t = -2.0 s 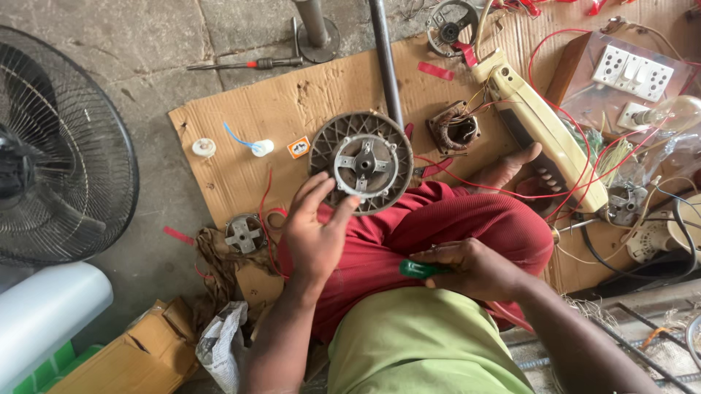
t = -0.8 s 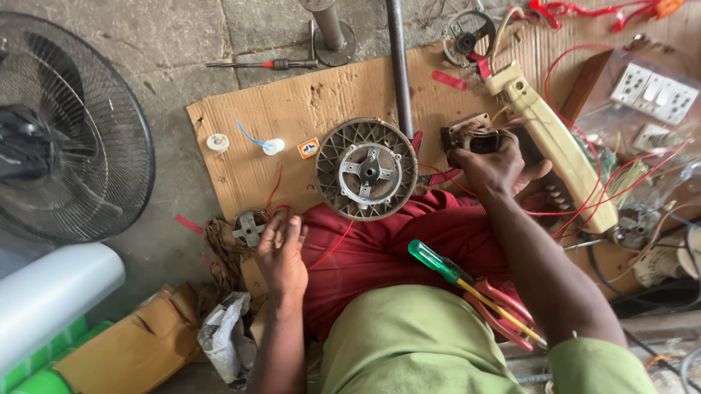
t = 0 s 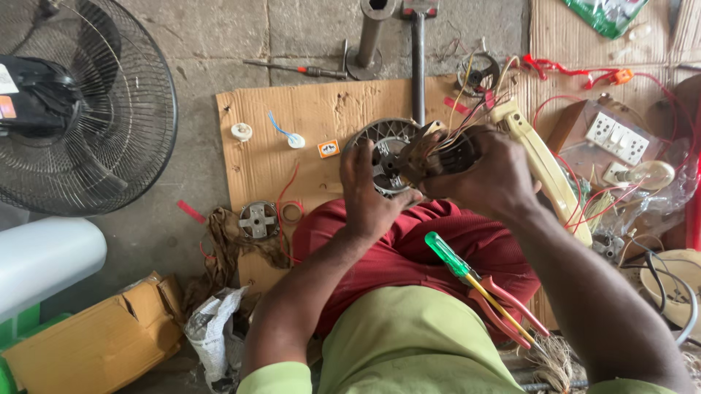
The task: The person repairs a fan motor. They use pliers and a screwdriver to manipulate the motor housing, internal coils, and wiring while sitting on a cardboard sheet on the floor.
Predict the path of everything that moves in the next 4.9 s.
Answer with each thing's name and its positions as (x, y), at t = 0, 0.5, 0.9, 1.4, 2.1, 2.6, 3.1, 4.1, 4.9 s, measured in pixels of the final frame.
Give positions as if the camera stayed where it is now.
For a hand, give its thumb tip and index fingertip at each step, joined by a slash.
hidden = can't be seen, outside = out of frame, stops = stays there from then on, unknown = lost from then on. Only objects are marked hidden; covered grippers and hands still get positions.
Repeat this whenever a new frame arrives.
motor stator with copper coils and wires: (438, 156) (408, 171) (405, 171) (401, 170) (394, 167) (410, 137) (440, 120) (449, 125) (451, 118)
left hand: (418, 199)/(370, 143) (412, 201)/(366, 149) (417, 198)/(366, 149) (415, 192)/(363, 148) (414, 193)/(361, 145) (412, 183)/(362, 134) (422, 187)/(379, 126) (426, 186)/(389, 125) (427, 182)/(392, 120)
right hand: (426, 186)/(458, 145) (400, 189)/(443, 151) (396, 186)/(439, 155) (391, 184)/(439, 154) (433, 201)/(453, 135) (470, 153)/(469, 149) (462, 122)/(475, 107) (456, 120)/(468, 114) (441, 118)/(453, 114)

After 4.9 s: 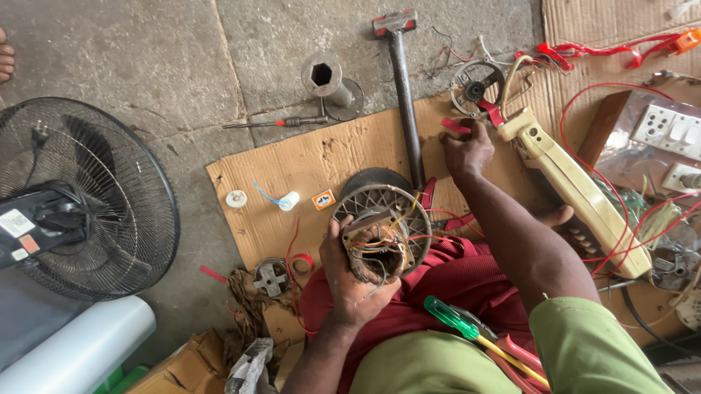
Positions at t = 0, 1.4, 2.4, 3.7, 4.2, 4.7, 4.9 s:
motor stator with copper coils and wires: (375, 248) (376, 253) (370, 252) (374, 229) (357, 236) (312, 323) (303, 353)
silver motor end cover: hidden hidden hidden (395, 236) (382, 235) (339, 306) (333, 341)
red insulating strip: (456, 126) (470, 183) (481, 164) (513, 169) stops
left hand: (395, 267)/(333, 222) (406, 283)/(335, 221) (411, 278)/(325, 233) (418, 237)/(345, 211) (376, 248)/(349, 223) (317, 322)/(301, 273) (308, 379)/(295, 302)
right hand: (445, 136)/(461, 127) (472, 188)/(471, 184) (476, 168)/(481, 158) (408, 234)/(397, 223) (404, 238)/(402, 217) (364, 351)/(357, 334) outside/(380, 371)

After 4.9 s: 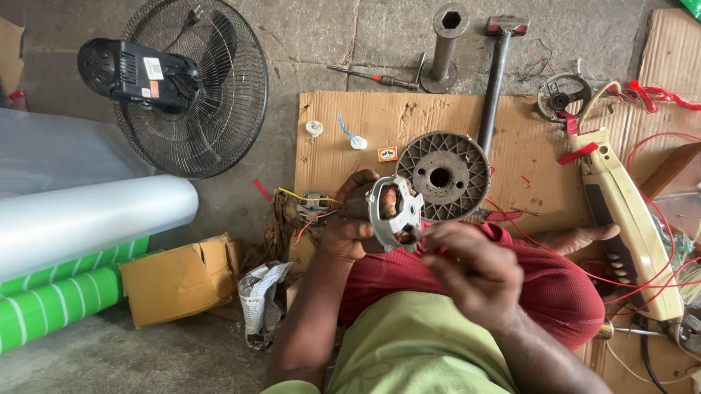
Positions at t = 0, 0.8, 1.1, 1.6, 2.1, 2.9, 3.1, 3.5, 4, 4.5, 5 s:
silver motor end cover: (398, 212) (409, 219) (416, 218) (410, 220) (399, 211) (393, 209) (391, 210) (396, 220) (406, 221) (408, 221) (403, 224)
left hand: (369, 231)/(376, 174) (386, 246)/(384, 179) (394, 251)/(386, 182) (392, 254)/(383, 185) (381, 229)/(376, 179) (359, 214)/(380, 183) (354, 212)/(378, 185) (371, 230)/(379, 184) (388, 237)/(379, 185) (391, 240)/(383, 184) (385, 248)/(381, 187)
right hand: (427, 259)/(440, 226) (413, 254)/(420, 186) (426, 257)/(418, 187) (420, 262)/(417, 189) (417, 235)/(413, 188) (393, 217)/(409, 208) (402, 184)/(412, 205) (400, 233)/(411, 200) (418, 233)/(409, 200) (415, 242)/(411, 201) (411, 253)/(423, 193)

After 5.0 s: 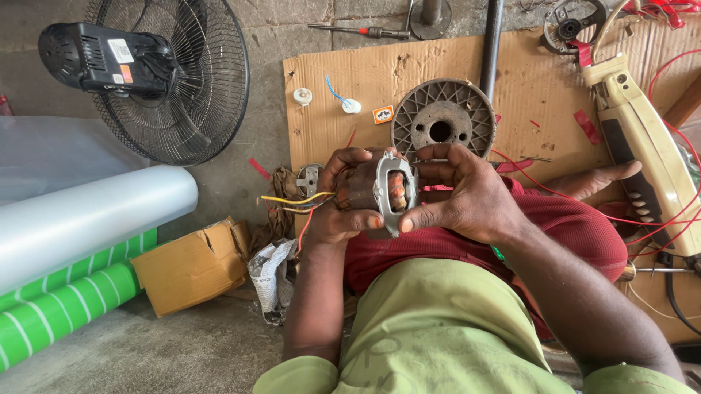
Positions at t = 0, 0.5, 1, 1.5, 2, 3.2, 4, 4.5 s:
motor stator with copper coils and wires: (361, 192) (368, 186) (375, 177) (405, 153) (444, 120) (469, 132) stops
silver motor end cover: (396, 192) (395, 179) (401, 171) (427, 153) (460, 130) hidden hidden hidden
rotor with steel shaft: (629, 270) (629, 270) (629, 270) (629, 270) (629, 270) hidden (634, 288) (648, 336)
left hand: (378, 220)/(368, 154) (369, 187)/(377, 152) (376, 174)/(376, 141) (419, 157)/(395, 119) (474, 124)/(420, 95) (431, 148)/(396, 80) (365, 187)/(365, 181) (358, 175)/(352, 162)
right hand: (408, 222)/(417, 155) (397, 189)/(425, 159) (403, 170)/(416, 151) (442, 155)/(440, 141) (465, 142)/(457, 132) (614, 115)/(609, 110) (652, 281)/(641, 291) (654, 338)/(646, 331)

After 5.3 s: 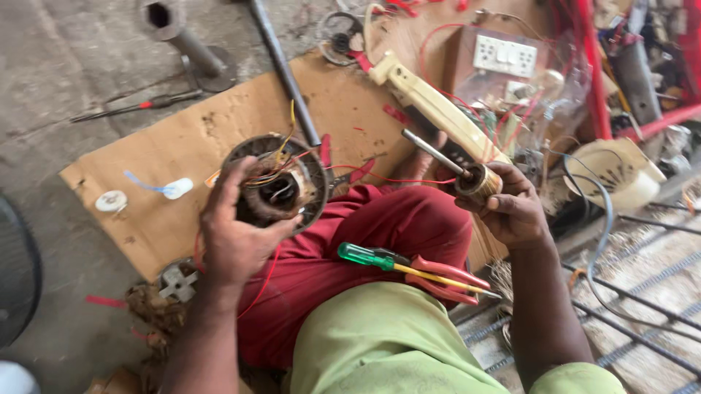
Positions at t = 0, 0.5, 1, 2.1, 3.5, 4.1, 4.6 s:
motor stator with copper coils and wires: (276, 189) (266, 193) (251, 206) (232, 209) (255, 206) (257, 203) (259, 198)
rotor with steel shaft: (478, 183) (458, 185) (360, 231) (217, 238) (220, 256) (211, 260) (206, 264)
left hand: (295, 214)/(252, 158) (293, 206)/(243, 166) (251, 195)/(238, 165) (239, 199)/(227, 176) (291, 210)/(219, 192) (302, 214)/(219, 192) (284, 212)/(235, 173)
right hand: (494, 201)/(489, 165) (496, 192)/(472, 161) (419, 224)/(408, 176) (270, 241)/(232, 207) (276, 235)/(271, 196) (286, 227)/(271, 184) (288, 225)/(272, 173)

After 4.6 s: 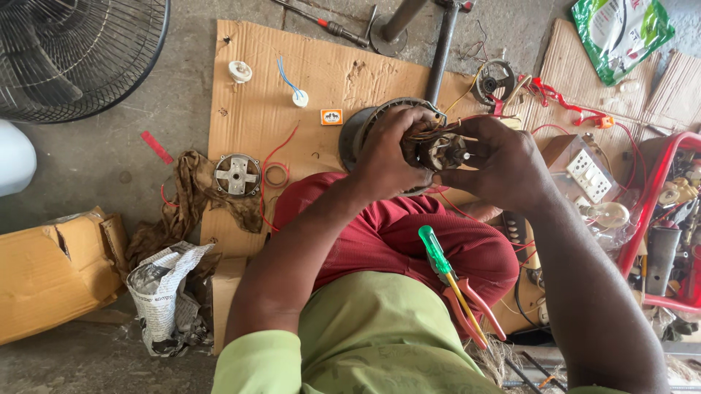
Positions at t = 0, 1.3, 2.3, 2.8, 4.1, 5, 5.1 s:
right hand: (443, 179)/(455, 133) (446, 170)/(446, 119) (447, 177)/(443, 127) (445, 180)/(444, 133) (450, 177)/(441, 130) (440, 170)/(447, 128) (439, 170)/(448, 129)

